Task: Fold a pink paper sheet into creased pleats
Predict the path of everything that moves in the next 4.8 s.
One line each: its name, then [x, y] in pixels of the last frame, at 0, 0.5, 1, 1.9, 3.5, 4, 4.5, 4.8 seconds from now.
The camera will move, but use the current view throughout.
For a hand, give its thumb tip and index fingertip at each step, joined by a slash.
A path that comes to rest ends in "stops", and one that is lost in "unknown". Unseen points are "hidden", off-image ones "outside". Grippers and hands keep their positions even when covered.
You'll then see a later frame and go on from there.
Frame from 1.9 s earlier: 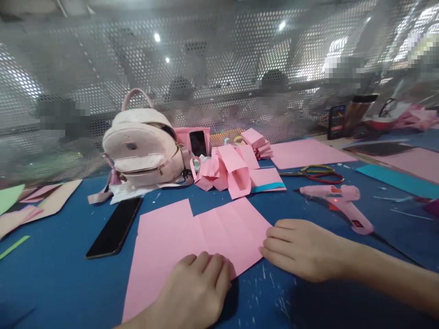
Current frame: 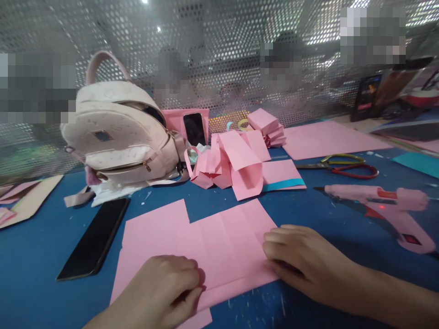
left hand: [197, 278]/[187, 302] [198, 283]/[193, 302] [196, 287]/[195, 300] [201, 298]/[187, 308] unknown
right hand: [266, 260]/[281, 269] [265, 259]/[278, 268] [265, 259]/[275, 269] [264, 251]/[284, 260] [267, 248]/[281, 260] [268, 251]/[284, 263] [269, 253]/[283, 265] [266, 262]/[292, 270]

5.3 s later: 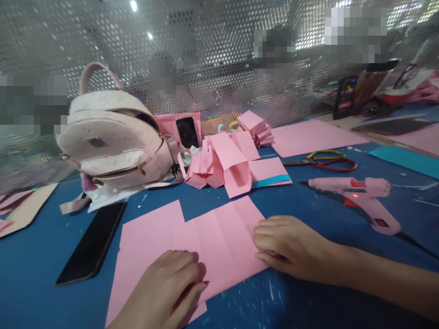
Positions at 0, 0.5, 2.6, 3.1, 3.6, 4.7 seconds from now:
left hand: [201, 276]/[198, 291] [188, 274]/[193, 285] unknown
right hand: [255, 252]/[272, 257] [254, 250]/[266, 256] [254, 243]/[259, 254] [251, 247]/[261, 256] [255, 254]/[272, 264] [263, 276]/[267, 288]

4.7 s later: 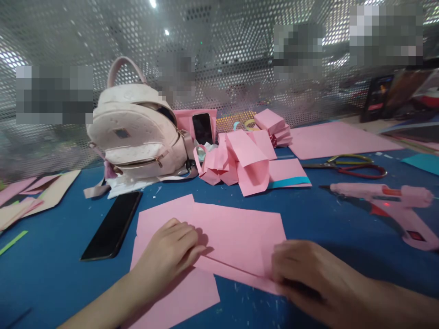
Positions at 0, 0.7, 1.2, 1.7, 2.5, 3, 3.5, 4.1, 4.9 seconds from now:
creased pink paper sheet: [232, 239] [224, 260] [224, 261] [223, 261] hidden hidden [223, 262] [226, 275] [242, 255]
left hand: [207, 242]/[195, 253] [227, 301]/[210, 310] unknown
right hand: [281, 276]/[284, 288] [270, 250]/[275, 259] [269, 250]/[278, 259] [269, 253]/[282, 263] [291, 307]/[264, 262] unknown

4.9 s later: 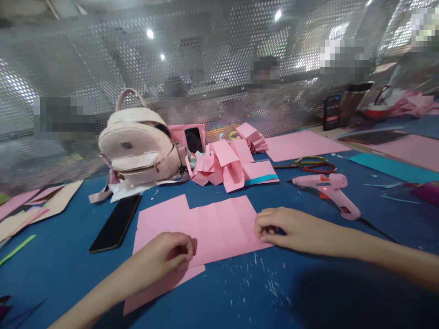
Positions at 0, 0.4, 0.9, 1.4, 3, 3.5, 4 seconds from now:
creased pink paper sheet: [221, 230] [223, 228] [217, 229] [217, 230] [213, 237] stops
left hand: [191, 256]/[188, 261] [237, 254]/[238, 253] [240, 246]/[241, 250] [237, 243]/[238, 254] unknown
right hand: [264, 235]/[268, 243] [262, 242]/[258, 248] [262, 240]/[264, 243] [261, 240]/[264, 242] [258, 247]/[259, 252] [256, 239]/[255, 245] [251, 235]/[260, 244]

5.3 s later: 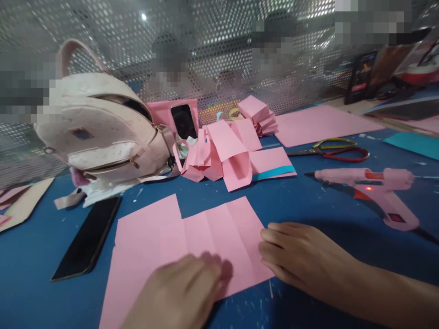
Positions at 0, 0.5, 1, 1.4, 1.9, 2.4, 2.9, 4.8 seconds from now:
left hand: [224, 293]/[232, 283] [214, 276]/[212, 287] [215, 279]/[213, 288] [205, 276]/[214, 273] [183, 276]/[187, 289] unknown
right hand: [271, 251]/[272, 265] [266, 250]/[274, 266] [266, 248]/[273, 264] [267, 251]/[271, 262] [265, 250]/[270, 261] [265, 237]/[271, 246] [265, 237]/[272, 248] [269, 236]/[275, 247]

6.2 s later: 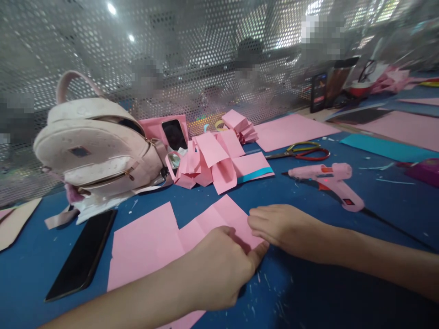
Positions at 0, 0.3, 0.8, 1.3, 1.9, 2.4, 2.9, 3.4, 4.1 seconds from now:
creased pink paper sheet: [211, 245] [213, 245] [214, 250] [220, 248] [212, 251] [215, 250] [209, 244] stops
left hand: [238, 278]/[266, 243] [245, 267]/[275, 241] [225, 249]/[234, 255] [176, 296]/[186, 295] [169, 308]/[190, 302] [204, 263]/[218, 274] [236, 260]/[243, 260] [238, 253]/[251, 258] [258, 274]/[266, 254]
right hand: [257, 230]/[263, 240] [257, 222]/[262, 233] [255, 230]/[262, 235] [270, 245]/[279, 251] [270, 243]/[277, 252] [263, 244]/[271, 250] [259, 240]/[263, 251] [263, 242]/[264, 250] [255, 243]/[266, 249]

